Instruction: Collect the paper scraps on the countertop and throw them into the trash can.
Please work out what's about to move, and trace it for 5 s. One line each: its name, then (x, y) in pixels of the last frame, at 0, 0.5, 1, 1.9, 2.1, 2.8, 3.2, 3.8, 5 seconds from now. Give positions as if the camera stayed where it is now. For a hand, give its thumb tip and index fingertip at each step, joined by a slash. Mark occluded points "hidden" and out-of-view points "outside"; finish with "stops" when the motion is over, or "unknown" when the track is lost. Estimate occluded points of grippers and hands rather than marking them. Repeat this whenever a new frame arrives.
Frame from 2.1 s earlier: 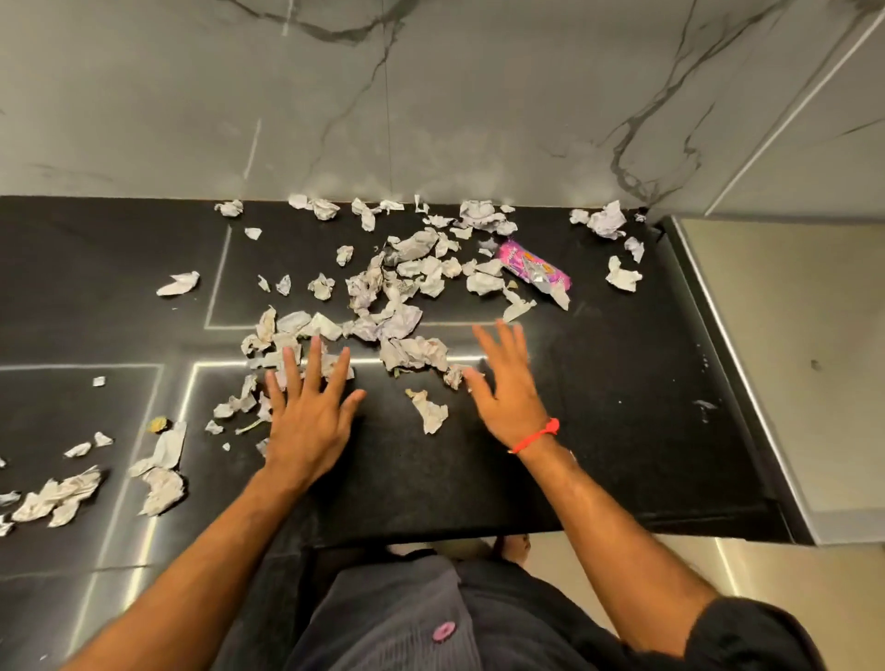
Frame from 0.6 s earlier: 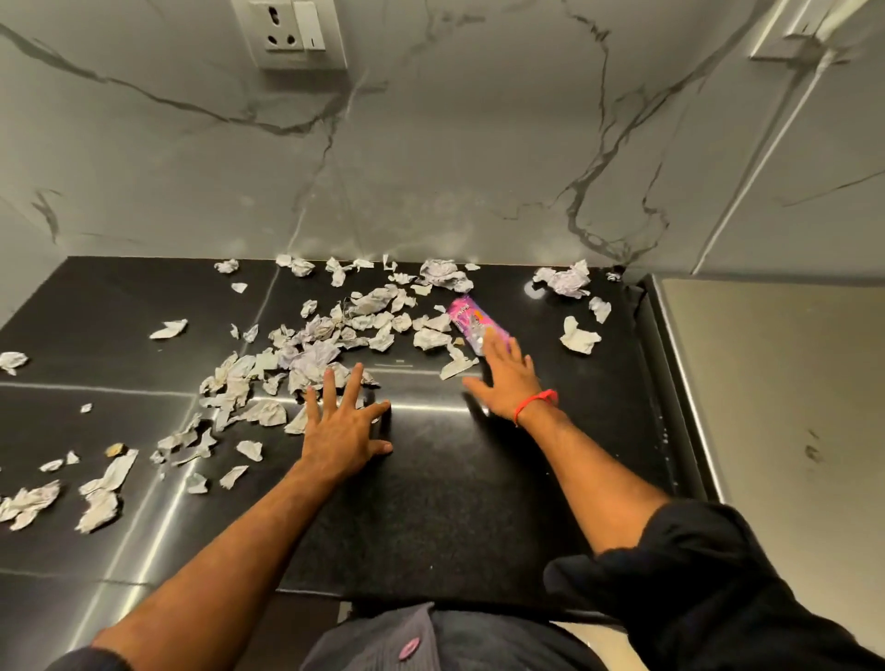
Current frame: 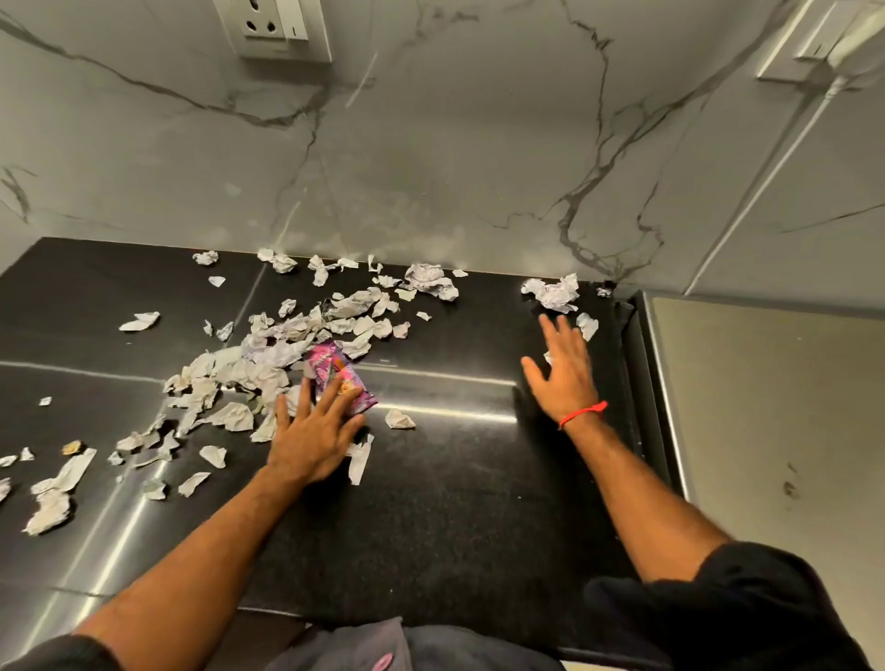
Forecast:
pink snack wrapper: (339, 376) (341, 359) (338, 363) (327, 378) (327, 378) (327, 378) (327, 378) (270, 361) (219, 434)
left hand: (358, 413)/(352, 385) (372, 409)/(364, 374) (377, 408)/(373, 380) (355, 470)/(349, 450) (341, 431)/(342, 410) (433, 380)/(433, 343) (434, 381)/(434, 341) (334, 409)/(350, 380) (386, 362)/(376, 323)
right hand: (527, 360)/(545, 320) (392, 373)/(396, 340) (499, 331)/(524, 296) (391, 444)/(382, 423) (422, 405)/(411, 389) (554, 316)/(586, 289) (468, 314)/(475, 290) (345, 358)/(345, 334) (432, 302)/(451, 270)

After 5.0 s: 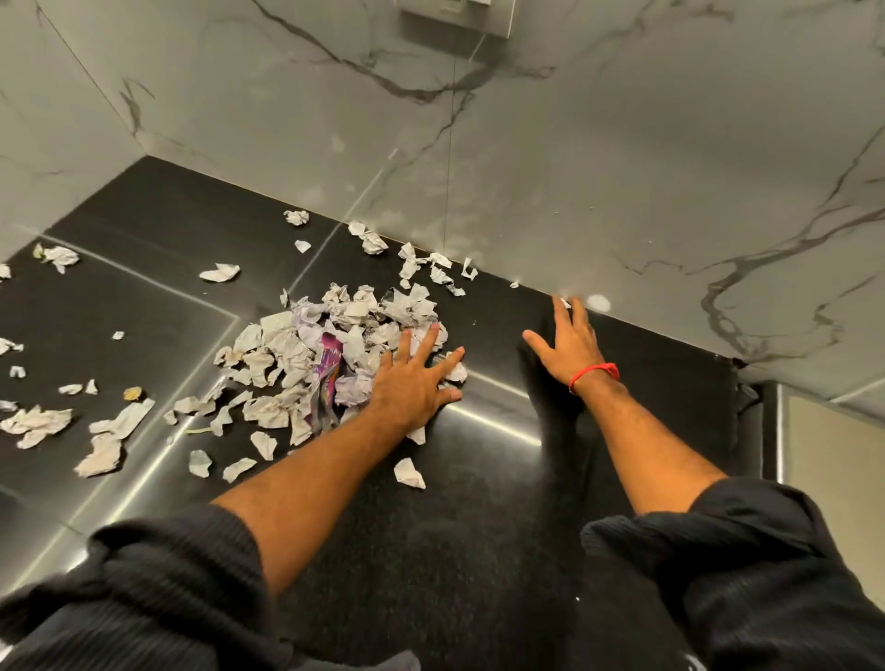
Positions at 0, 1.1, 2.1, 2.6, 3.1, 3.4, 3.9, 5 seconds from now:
pink snack wrapper: (328, 374) (328, 374) (328, 374) (91, 393) (47, 392) stops
pile of white paper scraps: (332, 353) (262, 369) (233, 362) (216, 361) (193, 357) (181, 352) (170, 348) (135, 339)
left hand: (461, 390)/(460, 343) (325, 483)/(334, 438) (265, 465)/(263, 410) (181, 441)/(198, 411) (306, 432)/(315, 388) (241, 411)/(251, 370) (332, 333)/(329, 283) (343, 273)/(329, 233)
right hand: (526, 332)/(555, 299) (388, 480)/(415, 411) (330, 396)/(390, 342) (247, 389)/(287, 348) (369, 404)/(358, 375) (354, 346)/(380, 318) (386, 311)/(393, 291) (343, 237)/(348, 218)

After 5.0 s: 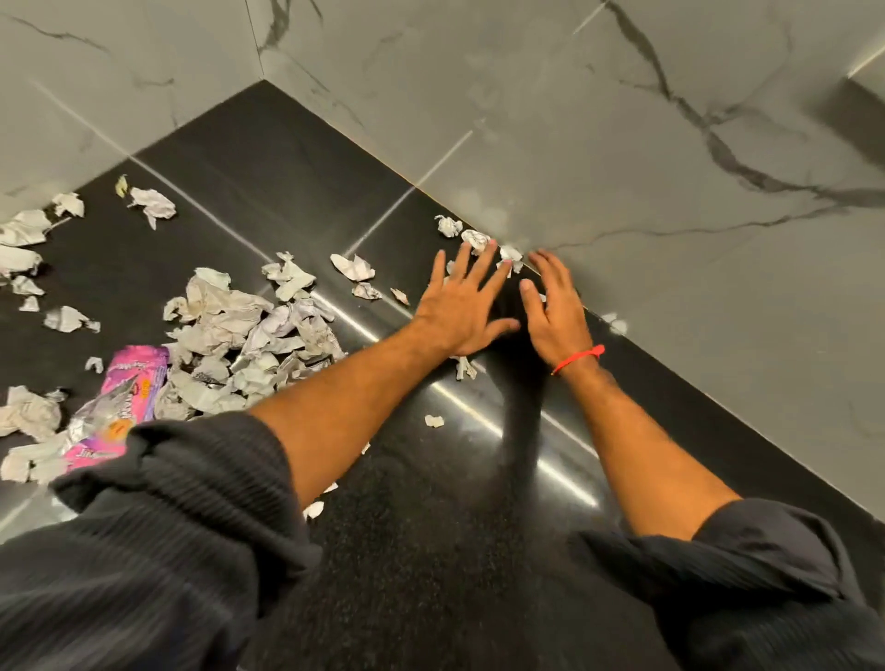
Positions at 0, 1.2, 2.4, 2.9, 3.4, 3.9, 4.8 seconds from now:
pile of white paper scraps: (242, 346) (225, 393) (148, 465) (158, 471) (164, 465) (160, 452) (194, 441)
left hand: (509, 325)/(494, 264) (354, 405)/(353, 372) (210, 656)/(86, 580) outside/(73, 582) (223, 655)/(71, 593) (147, 631)/(60, 556) (57, 426)/(11, 378)
right hand: (522, 282)/(525, 255) (330, 340)/(316, 325) (218, 559)/(249, 480) (216, 570)/(248, 484) (230, 605)/(251, 497) (329, 443)/(351, 395) (229, 314)/(258, 267)

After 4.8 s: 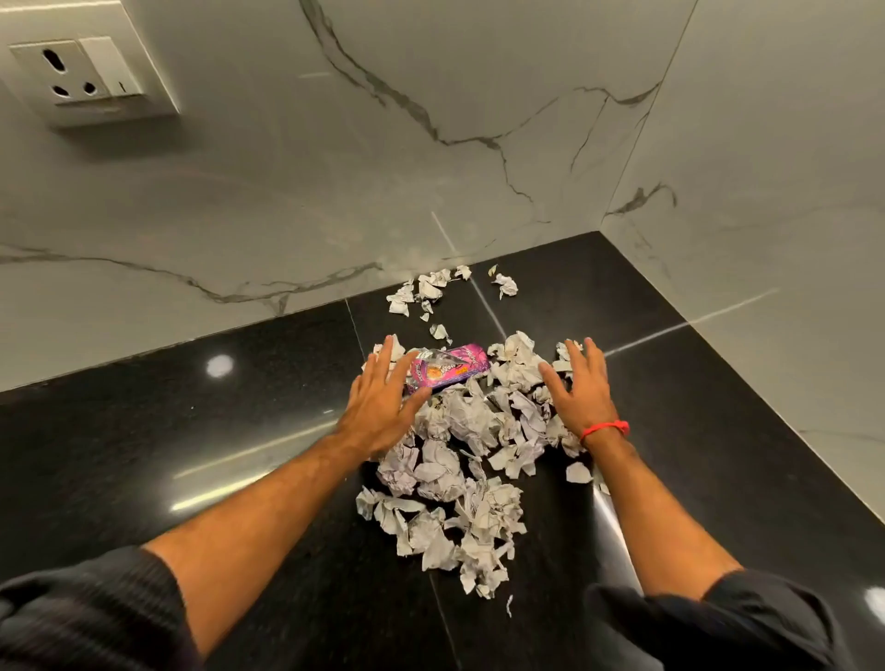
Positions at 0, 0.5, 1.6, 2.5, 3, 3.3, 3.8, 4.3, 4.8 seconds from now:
pink snack wrapper: (448, 367) (447, 371) (445, 379) (456, 388) (447, 402) (403, 406) stops
pile of white paper scraps: (456, 443) (450, 459) (449, 461) (454, 456) (454, 476) (448, 475) (427, 477) (431, 474) (341, 474)
left hand: (431, 386)/(416, 351) (434, 341)/(423, 335) (444, 345)/(435, 340) (455, 362)/(433, 342) (438, 383)/(425, 372) (374, 418)/(373, 390) (413, 569)/(351, 472) (443, 601)/(406, 506) (267, 583)/(260, 517)
right hand: (538, 367)/(562, 345) (479, 350)/(483, 334) (455, 336)/(458, 328) (472, 293)/(486, 272) (458, 367)/(462, 368) (518, 399)/(527, 377) (472, 489)/(497, 444) (454, 599)/(486, 480) (344, 558)/(339, 490)

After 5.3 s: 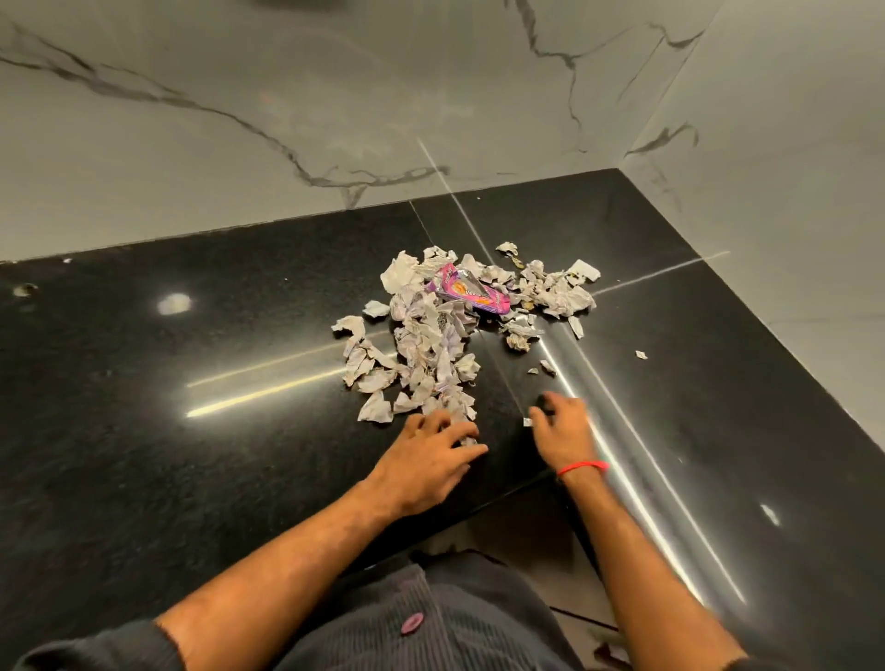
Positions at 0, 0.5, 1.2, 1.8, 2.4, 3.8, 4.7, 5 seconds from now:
pink snack wrapper: (472, 289) (472, 289) (472, 289) (472, 289) (449, 295) (413, 256) (99, 508) outside
pile of white paper scraps: (436, 332) (429, 333) (437, 322) (448, 319) (430, 328) (430, 350) stops
handful of crumpled paper scraps: hidden hidden hidden hidden hidden (428, 274) (100, 599) outside
left hand: (467, 464)/(486, 438) (435, 463)/(450, 436) (456, 418)/(461, 370) (481, 395)/(481, 347) (420, 364)/(413, 349) (401, 306)/(407, 268) (117, 573)/(83, 542) outside
right hand: (529, 410)/(537, 404) (501, 424)/(494, 403) (596, 340)/(625, 319) (576, 276)/(580, 262) (488, 298)/(484, 280) (423, 287)/(408, 262) (137, 551)/(85, 538) outside

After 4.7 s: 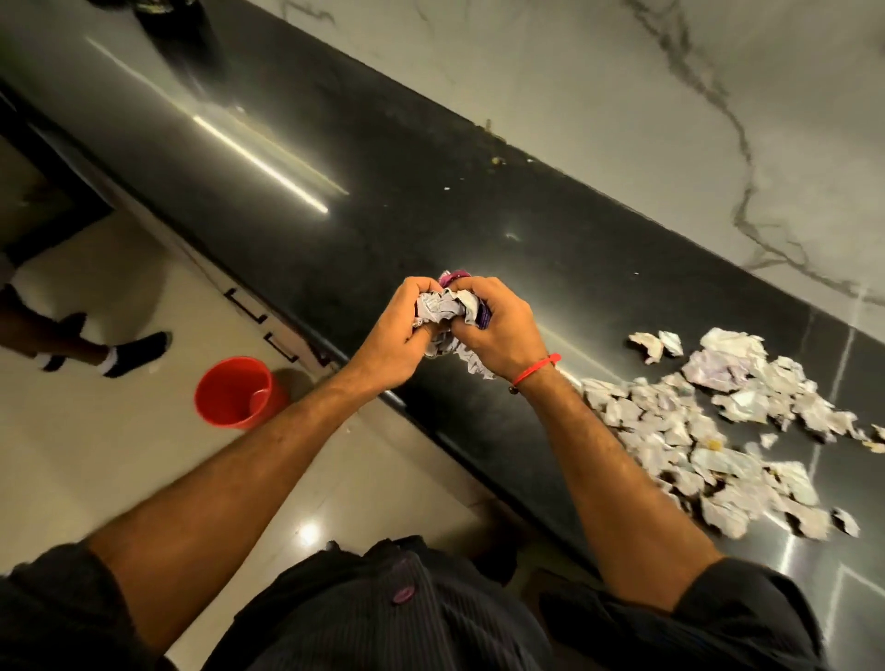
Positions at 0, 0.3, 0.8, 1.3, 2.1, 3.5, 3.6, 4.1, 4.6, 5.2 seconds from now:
pink snack wrapper: (460, 284) (311, 286) (209, 327) (244, 369) (295, 484) (295, 484) (295, 484) (295, 484) (295, 484) hidden
handful of crumpled paper scraps: (445, 315) (147, 315) (41, 295) (148, 360) (241, 500) (241, 500) (241, 500) (241, 500) (241, 500) hidden
left hand: (423, 324)/(432, 293) (256, 329)/(262, 301) (156, 343)/(150, 325) (193, 371)/(193, 365) (242, 515)/(235, 496) (223, 554)/(246, 516) (218, 549)/(239, 514) (154, 534)/(187, 488) (226, 482)/(262, 440) (532, 502)/(562, 450)
right hand: (442, 323)/(437, 292) (274, 329)/(261, 298) (166, 344)/(156, 323) (191, 376)/(198, 369) (231, 422)/(228, 418) (264, 532)/(256, 516) (253, 535)/(242, 520) (205, 504)/(206, 484) (297, 481)/(294, 456) (605, 558)/(627, 528)

